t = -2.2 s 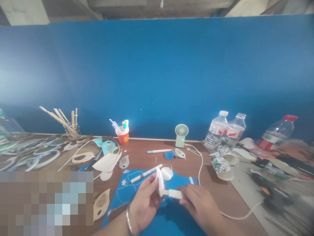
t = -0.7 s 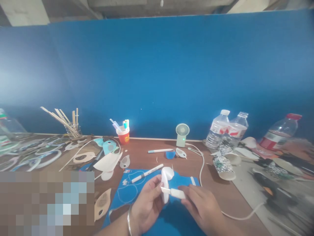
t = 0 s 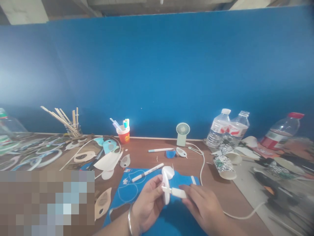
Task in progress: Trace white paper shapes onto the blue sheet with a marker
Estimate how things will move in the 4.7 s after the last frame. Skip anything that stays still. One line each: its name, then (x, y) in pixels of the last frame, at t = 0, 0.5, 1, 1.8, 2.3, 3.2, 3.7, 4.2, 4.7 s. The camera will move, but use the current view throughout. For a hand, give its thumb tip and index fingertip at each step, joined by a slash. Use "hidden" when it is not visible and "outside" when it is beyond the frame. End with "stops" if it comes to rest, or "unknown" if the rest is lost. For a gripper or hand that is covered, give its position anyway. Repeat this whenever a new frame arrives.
white leaf-shaped cutout: (166, 189) (166, 190) (168, 192) (169, 189) (171, 192) (160, 186) (162, 189) stops
white utility knife: (179, 193) (180, 193) (179, 194) (189, 180) (192, 182) (173, 197) stops
left hand: (168, 184)/(170, 181) (166, 185)/(169, 182) (169, 187)/(171, 184) (169, 185)/(169, 181) (171, 189)/(170, 184) (159, 179)/(164, 182) (161, 179)/(163, 189) (161, 180)/(162, 188) (162, 181)/(163, 191)
right hand: (186, 198)/(180, 189) (188, 198)/(181, 190) (187, 199)/(180, 190) (182, 187)/(180, 184) (183, 185)/(185, 192) (180, 204)/(177, 195) (179, 204)/(176, 196) (181, 205)/(178, 196) (182, 206)/(178, 196)

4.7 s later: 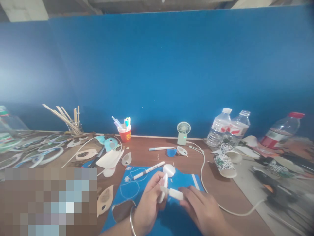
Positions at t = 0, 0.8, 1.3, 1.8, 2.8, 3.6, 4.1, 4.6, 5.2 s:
white leaf-shaped cutout: (164, 187) (164, 189) (169, 188) (172, 193) (173, 189) (173, 187) (173, 187) (175, 180) (165, 183)
white utility knife: (176, 194) (179, 192) (191, 181) (189, 182) (194, 183) (193, 182) (194, 182) (194, 181) (192, 189)
left hand: (164, 178)/(165, 188) (163, 179)/(166, 188) (168, 189)/(170, 181) (178, 204)/(174, 182) (176, 201)/(172, 174) (179, 203)/(170, 170) (176, 199)/(169, 172) (166, 182)/(162, 181) (163, 177)/(166, 175)
right hand: (184, 202)/(180, 192) (186, 200)/(181, 190) (180, 192)/(181, 180) (181, 186)/(181, 191) (184, 191)/(186, 196) (184, 189)/(186, 195) (183, 189)/(186, 197) (183, 188)/(186, 195) (191, 182)/(181, 184)

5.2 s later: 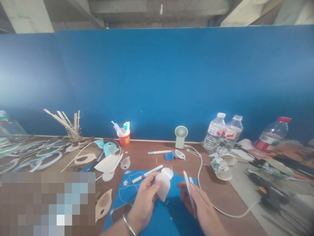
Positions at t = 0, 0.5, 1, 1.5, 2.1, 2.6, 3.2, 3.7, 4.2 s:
white leaf-shaped cutout: (163, 186) (156, 196) (158, 199) (160, 203) (161, 205) (159, 205) (166, 187) (172, 196) (173, 190)
white utility knife: (189, 191) (177, 198) (173, 205) (173, 205) (174, 206) (174, 206) (186, 186) (187, 185) (190, 182)
left hand: (161, 179)/(164, 177) (155, 179)/(159, 195) (159, 182)/(159, 199) (160, 183)/(160, 202) (160, 184)/(161, 203) (159, 184)/(160, 204) (165, 182)/(164, 177) (166, 185)/(168, 182) (158, 176)/(159, 187)
right hand: (188, 184)/(178, 187) (183, 204)/(179, 199) (179, 210)/(178, 209) (180, 210)/(179, 209) (181, 211)/(179, 209) (182, 211)/(179, 209) (176, 189)/(176, 192) (177, 190)/(182, 198) (179, 186)/(182, 196)

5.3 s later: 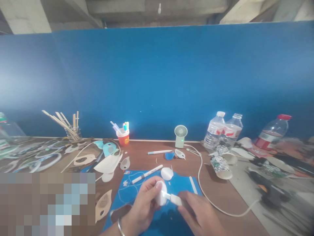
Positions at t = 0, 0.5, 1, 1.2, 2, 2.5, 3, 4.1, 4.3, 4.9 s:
white leaf-shaped cutout: (162, 193) (163, 195) (163, 197) (165, 200) (168, 196) (168, 198) (168, 198) (171, 203) (166, 194) (158, 185)
white utility knife: (176, 200) (176, 200) (177, 201) (178, 201) (183, 189) (182, 190) (183, 189) (185, 191) (185, 184) (172, 197)
left hand: (161, 183)/(162, 191) (163, 184)/(163, 194) (163, 184)/(162, 195) (165, 188)/(163, 197) (169, 188)/(166, 182) (172, 190)/(169, 183) (171, 189)/(167, 181) (173, 192)/(173, 185) (167, 185)/(165, 179) (156, 177)/(159, 171)
right hand: (181, 206)/(178, 202) (181, 206)/(179, 203) (182, 206)/(179, 204) (182, 206)/(180, 205) (175, 192)/(176, 195) (174, 193)/(176, 198) (174, 193)/(177, 198) (176, 195)/(178, 199) (179, 185)/(177, 188) (177, 202)/(173, 196)

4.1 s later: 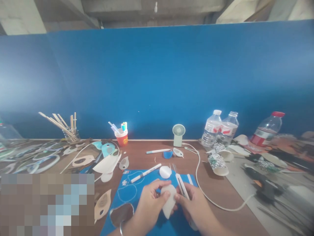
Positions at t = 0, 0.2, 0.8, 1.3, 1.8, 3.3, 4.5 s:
white leaf-shaped cutout: (169, 200) (165, 191) (156, 183) (159, 186) (158, 186) stops
white utility knife: (183, 188) (183, 182) (170, 194) (169, 194) (169, 195) (171, 195) (172, 191)
left hand: (170, 190)/(171, 183) (165, 183)/(163, 177) (154, 175)/(157, 170) (158, 177)/(160, 172) (157, 177)/(161, 174) (158, 179)/(162, 177) (159, 180)/(162, 177)
right hand: (174, 192)/(176, 196) (177, 183)/(175, 185) (175, 198)/(171, 193) (173, 199)/(170, 193) (175, 200)/(171, 193) (176, 201)/(173, 191) (179, 197)/(175, 189)

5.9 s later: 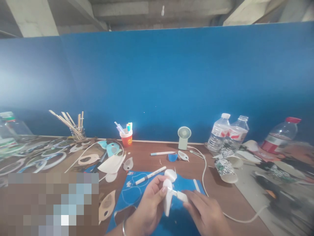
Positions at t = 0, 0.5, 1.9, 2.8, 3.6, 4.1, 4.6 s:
white leaf-shaped cutout: (168, 197) (169, 195) (163, 192) (166, 196) (167, 199) (166, 200) (169, 204)
white utility knife: (182, 197) (190, 187) (174, 203) (177, 205) (178, 207) stops
left hand: (168, 186)/(169, 183) (169, 187)/(169, 180) (160, 180)/(164, 194) (163, 182)/(165, 197) (164, 185)/(167, 199) (163, 185)/(167, 199) (166, 189)/(168, 203)
right hand: (189, 203)/(183, 195) (194, 190)/(188, 197) (181, 210)/(177, 198) (184, 212)/(179, 200) (185, 215)/(179, 201) stops

